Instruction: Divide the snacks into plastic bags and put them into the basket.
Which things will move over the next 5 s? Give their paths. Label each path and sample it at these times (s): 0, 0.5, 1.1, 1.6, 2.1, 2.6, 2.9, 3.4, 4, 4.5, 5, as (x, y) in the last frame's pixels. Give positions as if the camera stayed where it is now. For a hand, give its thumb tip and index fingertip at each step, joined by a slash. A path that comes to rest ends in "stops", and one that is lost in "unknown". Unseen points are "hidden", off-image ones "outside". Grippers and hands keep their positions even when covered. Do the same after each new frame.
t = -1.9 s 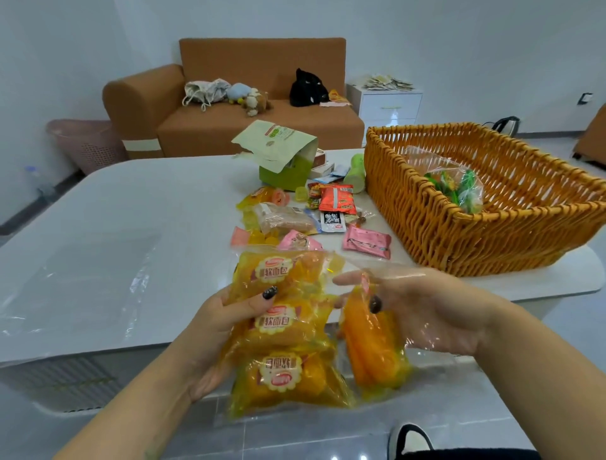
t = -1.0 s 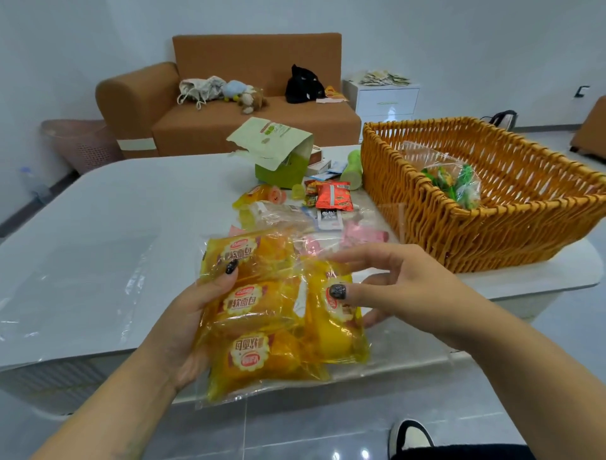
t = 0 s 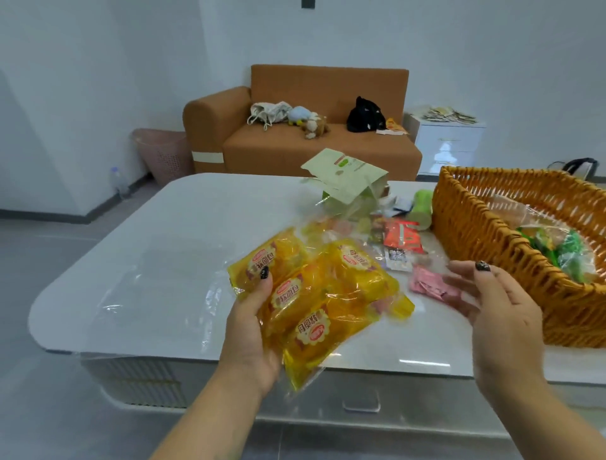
clear plastic bag of yellow bread packets: (317, 289) (255, 253) (254, 255) (254, 257) (302, 282) (333, 298) (385, 322) (364, 320) (348, 280) (385, 304) (380, 345)
yellow bread packet: (362, 268) (277, 226) (281, 228) (284, 230) (346, 273) (380, 298) (436, 339) (420, 337) (406, 278) (443, 300) (421, 327)
yellow bread packet: (320, 229) hidden hidden (331, 222) (440, 258) (488, 275) (449, 277) (412, 275) (369, 232) (392, 249) (364, 319)
left hand: (275, 271)/(291, 266) (212, 247)/(221, 244) unknown
right hand: (480, 270)/(452, 264) (352, 231)/(347, 227) unknown

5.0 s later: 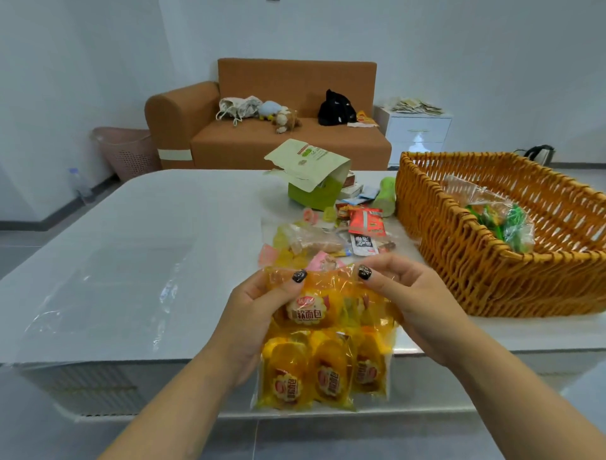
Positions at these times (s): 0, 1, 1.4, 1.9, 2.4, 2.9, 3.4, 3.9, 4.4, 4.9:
clear plastic bag of yellow bread packets: (327, 327) (308, 376) (349, 393) (346, 395) (333, 388) (308, 365) (311, 365) (301, 371) (308, 348) (295, 358)
yellow bread packet: (367, 305) (360, 356) (397, 355) (400, 360) (381, 350) (351, 337) (358, 345) (355, 343) (352, 342) hidden
yellow bread packet: (308, 302) (296, 341) (323, 347) (320, 352) (312, 334) (304, 331) (313, 338) (307, 352) (302, 326) (304, 345)
left hand: (303, 282)/(310, 274) (278, 299)/(293, 292) (290, 331)/(297, 309) (272, 326)/(266, 323) (270, 318)/(246, 318) (249, 275)/(249, 309) (294, 316)/(253, 310) (296, 323)/(259, 321) (266, 282)/(286, 288) (295, 276)/(307, 293)
right hand: (356, 272)/(351, 269) (374, 323)/(357, 311) (411, 311)/(387, 299) (408, 308)/(394, 304) (408, 310)/(412, 327) (372, 310)/(357, 324) (367, 277)/(351, 270) (308, 303)/(330, 326) (342, 260)/(363, 303) (311, 342)/(318, 330)

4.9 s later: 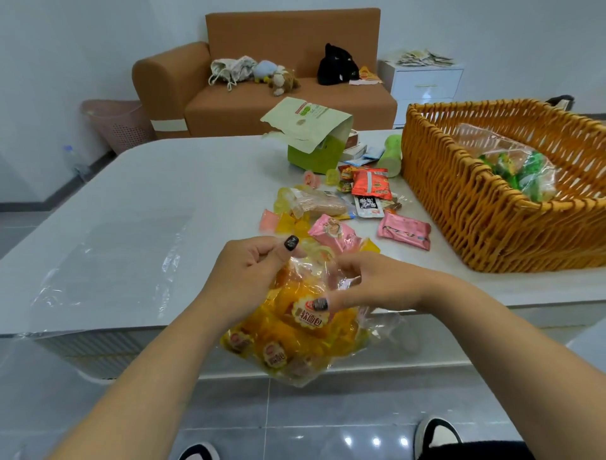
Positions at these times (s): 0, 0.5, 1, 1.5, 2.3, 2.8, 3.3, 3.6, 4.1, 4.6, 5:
clear plastic bag of yellow bread packets: (298, 318) (339, 315) (438, 266) outside (542, 167) (562, 160) stops
yellow bread packet: (308, 305) (343, 307) (456, 248) outside hidden hidden hidden hidden hidden hidden hidden
clear plastic bag with white lettering: (112, 270) (112, 270) (112, 270) (112, 270) (112, 270) (112, 270) (112, 270) (152, 252) (218, 201) (379, 178) (387, 225)
left hand: (295, 236)/(309, 253) (322, 222)/(342, 239) (377, 282)/(363, 221) (493, 232)/(471, 179) (398, 216)/(418, 205) (321, 261)/(318, 239) (186, 283)/(134, 259) (168, 303)/(173, 301) (164, 267)/(181, 250) (316, 308)/(334, 279) (324, 300)/(331, 291)
right hand: (314, 302)/(321, 291) (354, 323)/(336, 282) (473, 277)/(449, 238) outside (541, 165)/(557, 168) (478, 194)/(479, 165) (314, 302)/(311, 285) (310, 293)/(307, 278) (344, 276)/(342, 270) (442, 196)/(382, 162) (407, 237)/(394, 210)

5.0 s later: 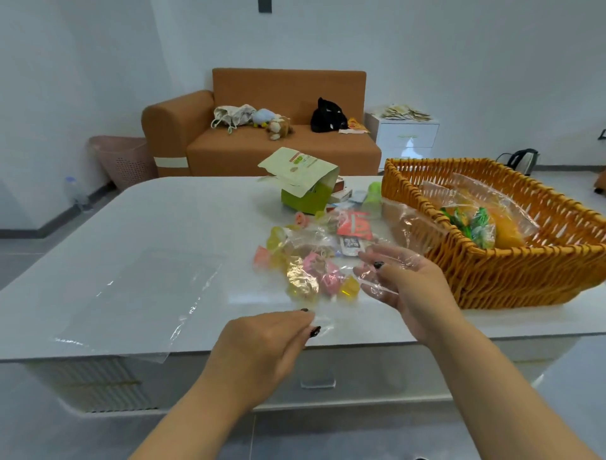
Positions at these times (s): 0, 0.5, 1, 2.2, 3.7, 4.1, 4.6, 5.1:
clear plastic bag with white lettering: (360, 266) (323, 395) (316, 374) (288, 331) (368, 356) (357, 359) (253, 251) (214, 229)
left hand: (308, 328)/(314, 321) (297, 323)/(302, 276) (289, 326)/(297, 330) (258, 290)/(232, 254) (299, 396)/(299, 298) (282, 382)/(284, 334) (243, 314)/(220, 296) (217, 290)/(193, 282)
right hand: (379, 275)/(368, 252) (342, 333)/(316, 331) (350, 328)/(328, 320) (348, 295)/(341, 301) (308, 304)/(274, 346) (306, 303)/(283, 323) (374, 261)/(374, 246) (344, 277)/(343, 261)

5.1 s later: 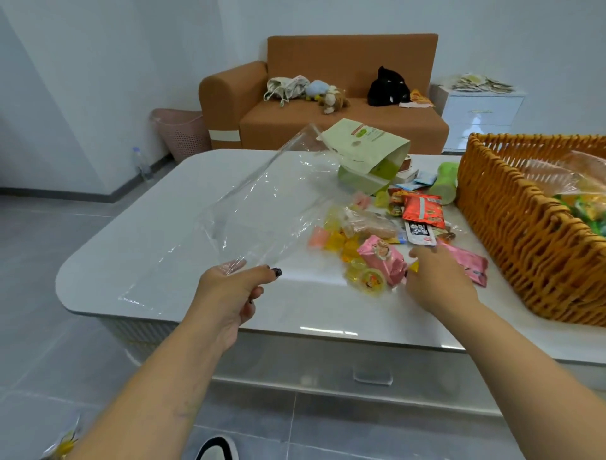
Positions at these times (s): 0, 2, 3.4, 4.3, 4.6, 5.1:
clear plastic bag with white lettering: (275, 204) (427, 291) (453, 332) (393, 298) (294, 230) (267, 212)
bunch of small yellow jelly cups: (379, 278) (392, 303) (350, 344) (307, 311) (262, 278) (241, 274)
pink snack packet: (383, 258) (383, 258) (383, 258) (383, 258) (383, 258) (390, 245)
left hand: (277, 270)/(251, 259) (349, 272)/(357, 285) (343, 275)/(388, 301) (331, 286)/(328, 282) (271, 252)/(272, 253) (231, 245)/(243, 257)
right hand: (414, 269)/(413, 250) (365, 277)/(347, 282) (364, 367)/(326, 322) (390, 275)/(366, 264) (396, 289)/(389, 280) (378, 262)/(382, 251)

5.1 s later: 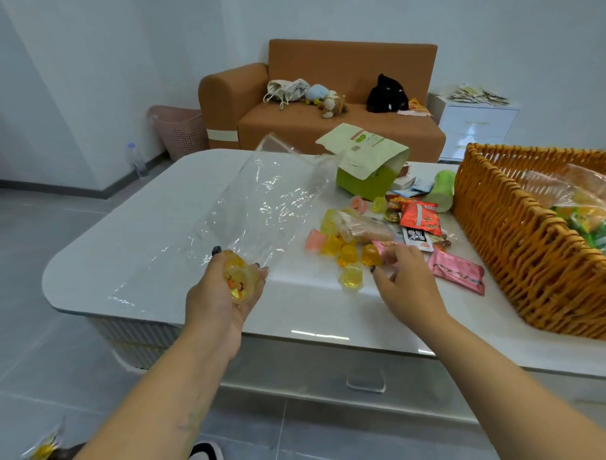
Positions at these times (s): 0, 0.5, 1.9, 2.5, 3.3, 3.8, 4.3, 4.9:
clear plastic bag with white lettering: (265, 213) (272, 210) (456, 331) (433, 336) (418, 322) (421, 314) (369, 287) (283, 225)
bunch of small yellow jelly cups: (238, 276) (256, 281) (365, 348) (343, 353) (335, 347) (344, 351) (322, 328) (267, 281)
bunch of small yellow jelly cups: (350, 267) (338, 252) (418, 310) (384, 305) (333, 265) (331, 270) (300, 262) (220, 251)
left hand: (228, 246)/(240, 259) (243, 235)/(252, 249) (378, 278)/(385, 284) (365, 284)/(359, 286) (344, 277)/(340, 267) (356, 271)/(347, 276) (312, 260)/(314, 273) (230, 232)/(242, 249)
right hand: (376, 268)/(380, 257) (335, 260)/(345, 232) (402, 285)/(398, 304) (387, 301)/(367, 278) (374, 302)/(345, 271) (380, 310)/(347, 299) (416, 261)/(395, 244) (360, 278)/(354, 248)

